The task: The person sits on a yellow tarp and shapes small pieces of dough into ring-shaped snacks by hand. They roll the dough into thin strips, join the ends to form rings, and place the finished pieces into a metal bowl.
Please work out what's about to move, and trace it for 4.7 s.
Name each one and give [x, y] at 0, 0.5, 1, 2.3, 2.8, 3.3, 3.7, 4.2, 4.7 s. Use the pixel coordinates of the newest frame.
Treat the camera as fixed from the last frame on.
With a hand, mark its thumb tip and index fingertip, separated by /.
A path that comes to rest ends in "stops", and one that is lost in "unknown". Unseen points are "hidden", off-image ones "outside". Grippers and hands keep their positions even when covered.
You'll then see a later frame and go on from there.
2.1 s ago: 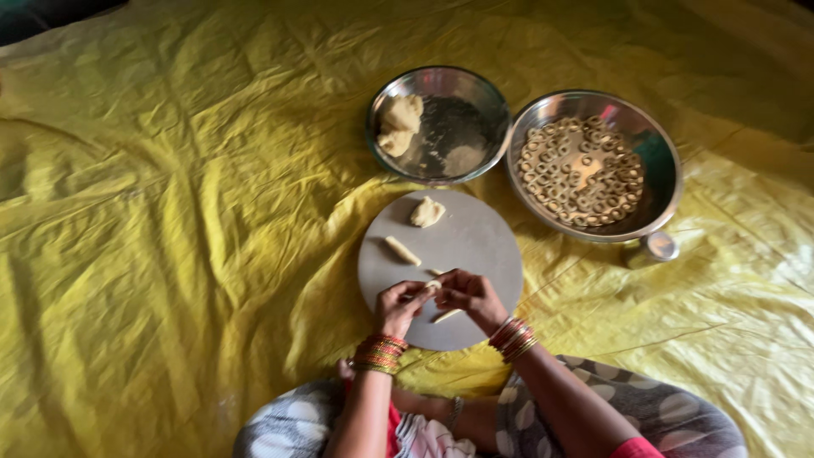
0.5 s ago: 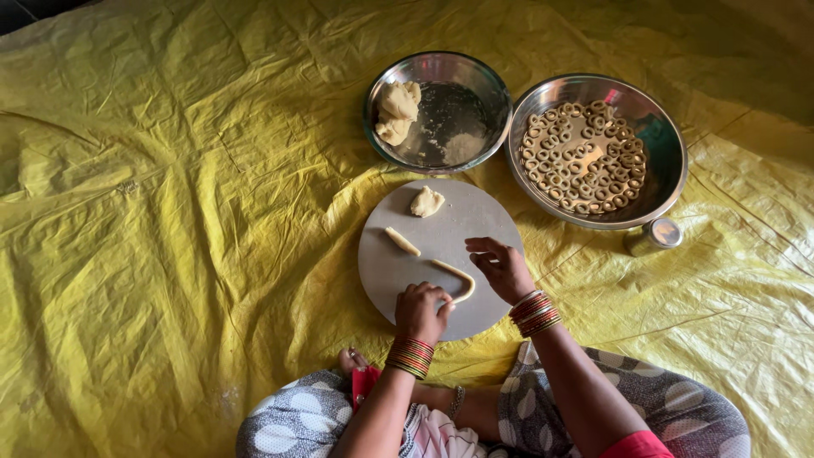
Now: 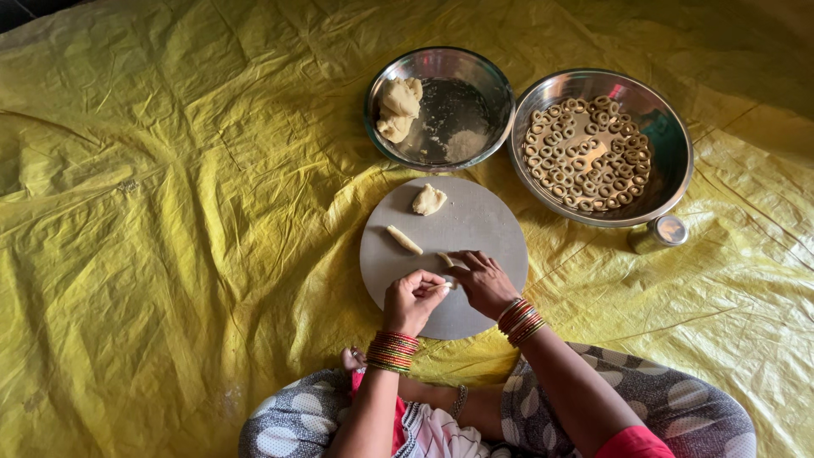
long thin dough strip: [450, 267] [446, 293] [426, 307] [437, 297] [449, 293] [442, 294] [441, 313] [445, 309] [455, 304]
short thick dough roll: [404, 239] [404, 239] [415, 239] [426, 208] stops
left hand: [445, 288]/[443, 284] [412, 292]/[406, 286] [360, 285]/[348, 274] [402, 306]/[399, 295] [399, 288]/[398, 286] [371, 260]/[365, 256] [374, 260]/[368, 256] stops
right hand: [463, 283]/[446, 273] [474, 284]/[469, 263] [424, 248]/[430, 224] [482, 287]/[479, 267] [496, 285]/[498, 268] [430, 245]/[456, 202] [411, 290]/[436, 243] [412, 288]/[438, 242] [395, 292]/[422, 246]

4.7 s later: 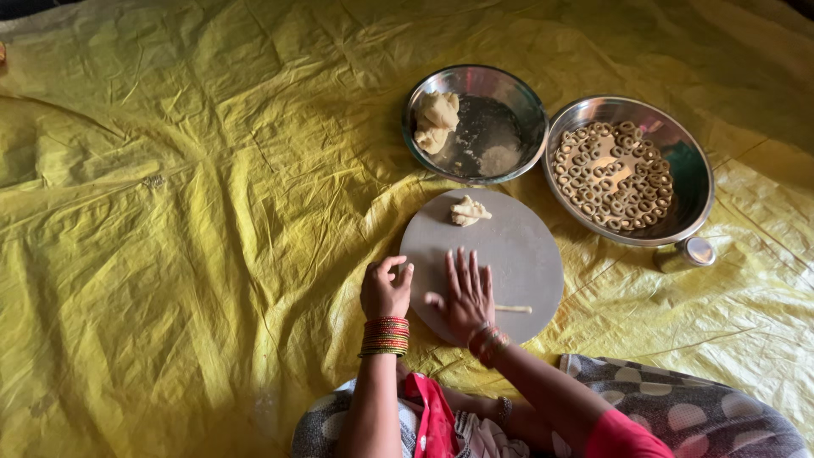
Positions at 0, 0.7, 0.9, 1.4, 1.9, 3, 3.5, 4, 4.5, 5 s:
long thin dough strip: [491, 308] [496, 313] [478, 320] [471, 318] [470, 319] [482, 277] [487, 289] [478, 312] [479, 308] [496, 279]
left hand: [410, 266]/[402, 260] [415, 265]/[404, 257] [418, 267]/[407, 259] [420, 270]/[410, 263] [421, 272]/[412, 265] [425, 279]/[413, 272] stops
right hand: [424, 296]/[452, 251] [431, 303]/[455, 256] [478, 255]/[513, 214] [457, 308]/[473, 256] [455, 316]/[471, 262] [477, 259]/[499, 215] [496, 239]/[523, 202] [479, 303]/[496, 258] [481, 296]/[500, 252] [506, 236]/[530, 195]

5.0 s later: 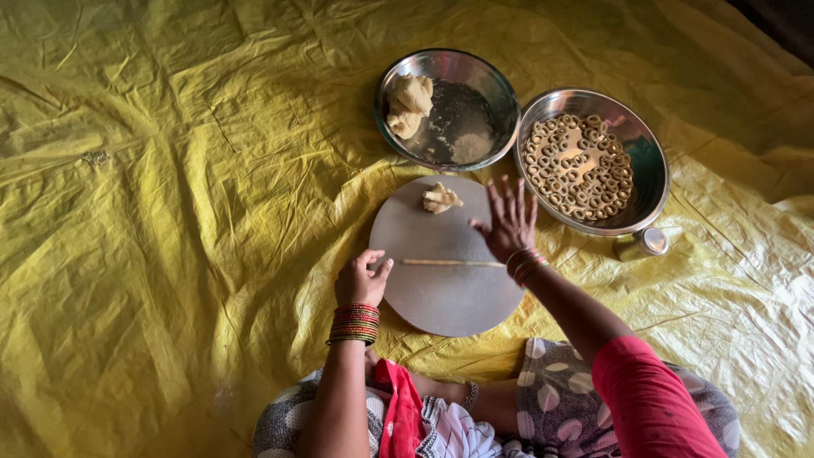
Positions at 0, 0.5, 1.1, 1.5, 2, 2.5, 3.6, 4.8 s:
long thin dough strip: [458, 262] [457, 256] [454, 254] [458, 280] [443, 281] [446, 273] [445, 273] [452, 281]
left hand: [391, 261]/[380, 256] [392, 261]/[383, 257] [392, 260]/[382, 255] [393, 259]/[384, 254] [393, 256]/[383, 251] [394, 255]/[384, 250] [392, 254]/[382, 250] [359, 235]/[336, 226]
right hand: [468, 220]/[491, 180] [470, 220]/[493, 185] [471, 221]/[495, 189] [484, 226]/[514, 196] [436, 259]/[457, 219] [441, 242]/[462, 203] [412, 242]/[432, 201] [383, 247]/[401, 202]

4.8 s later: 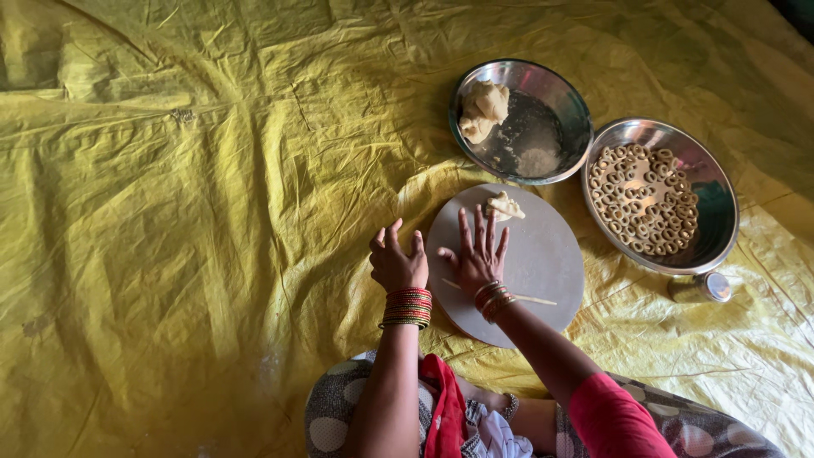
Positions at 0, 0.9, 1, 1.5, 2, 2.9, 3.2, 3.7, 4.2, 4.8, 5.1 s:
long thin dough strip: [500, 295] [478, 296] [481, 295] [490, 299] [512, 308] [528, 282] [541, 281] [559, 282] [578, 283] [597, 284] [614, 285]
small dough ring: hidden hidden hidden hidden hidden hidden hidden [481, 275] [477, 277] [469, 279] [465, 281]
left hand: [418, 233]/[397, 221] [425, 248]/[417, 241] [433, 265]/[429, 255] [427, 281]/[430, 286] [477, 292]/[478, 290] [482, 265]/[484, 251] [487, 272]/[491, 257] [481, 280]/[492, 262] [474, 283]/[490, 259] [468, 288]/[471, 250] [474, 287]/[466, 252]
right hand: [438, 250]/[463, 209] [446, 240]/[476, 203] [467, 238]/[497, 204] [540, 287]/[545, 273] [477, 305]/[481, 283] [482, 292]/[482, 283] [487, 291]/[482, 284] [487, 289]/[480, 284] [488, 289]/[480, 286] [488, 288]/[478, 285] [489, 285]/[481, 276]

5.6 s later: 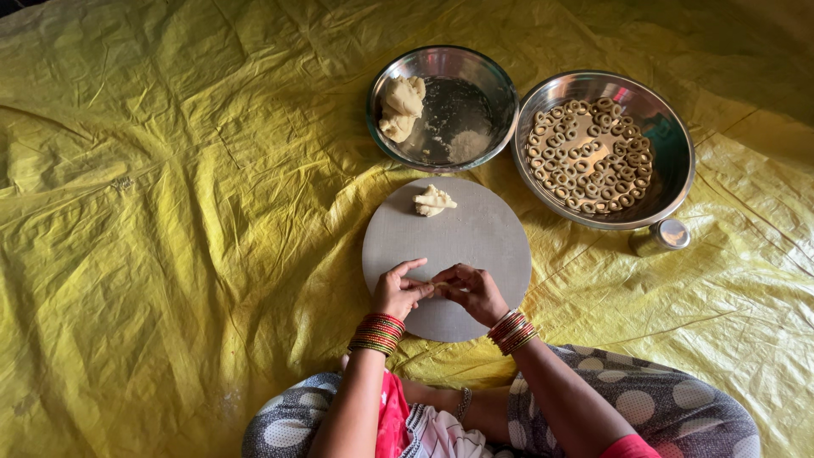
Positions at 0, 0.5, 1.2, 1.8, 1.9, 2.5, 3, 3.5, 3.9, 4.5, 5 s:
long thin dough strip: [440, 288] [469, 266] stops
small dough ring: [426, 289] [433, 284] [434, 286] [432, 280] [432, 281] [434, 280] [431, 284] [431, 285] [446, 272] hidden hidden
left hand: [432, 288]/[425, 261] [438, 290]/[430, 267] [436, 282]/[433, 267] [423, 266]/[432, 258] [429, 271]/[433, 261] [435, 282]/[428, 261] [424, 273]/[425, 259] [422, 278]/[425, 262] [407, 268]/[406, 264] [409, 271]/[409, 266] [418, 275]/[417, 270]
right hand: [441, 291]/[437, 280] [462, 272]/[459, 242] [458, 278]/[449, 255] [445, 287]/[433, 276] [445, 285]/[434, 275] [445, 283]/[435, 275] [441, 282]/[436, 277] [441, 284]/[434, 279] [462, 271]/[454, 259] [456, 275]/[471, 247] [441, 280]/[449, 261]

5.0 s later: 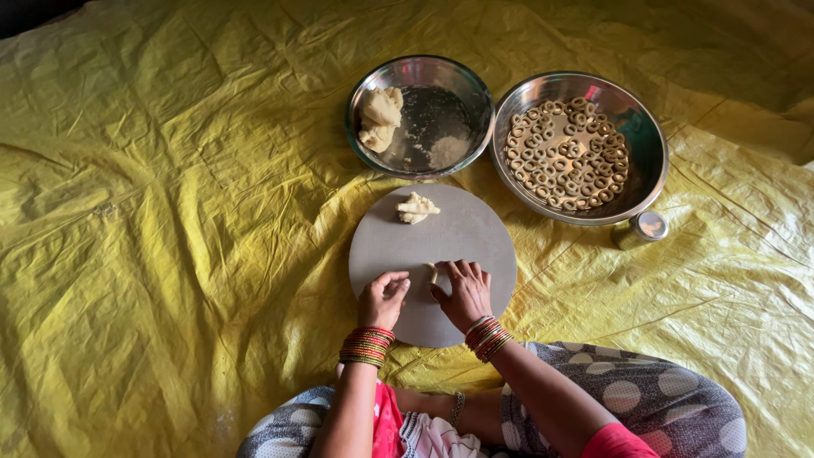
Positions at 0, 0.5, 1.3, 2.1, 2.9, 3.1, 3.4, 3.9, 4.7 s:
long thin dough strip: [434, 276] [423, 279] [418, 292] [414, 277] [427, 272] [426, 272] [424, 278] [417, 286] [427, 262]
left hand: [408, 282]/[407, 277] [406, 282]/[405, 278] [409, 285]/[409, 277] [394, 269]/[397, 261] [412, 277]/[420, 263] [411, 278]/[421, 262] [409, 284]/[423, 268] [402, 284]/[416, 272] [408, 278]/[408, 265]
right hand: [432, 286]/[439, 266] [429, 283]/[431, 272] [427, 300]/[416, 270] [424, 291]/[419, 278] [423, 284]/[416, 285] [424, 284]/[416, 285] [423, 286]/[417, 290] [421, 292]/[414, 293] [440, 269]/[438, 257]

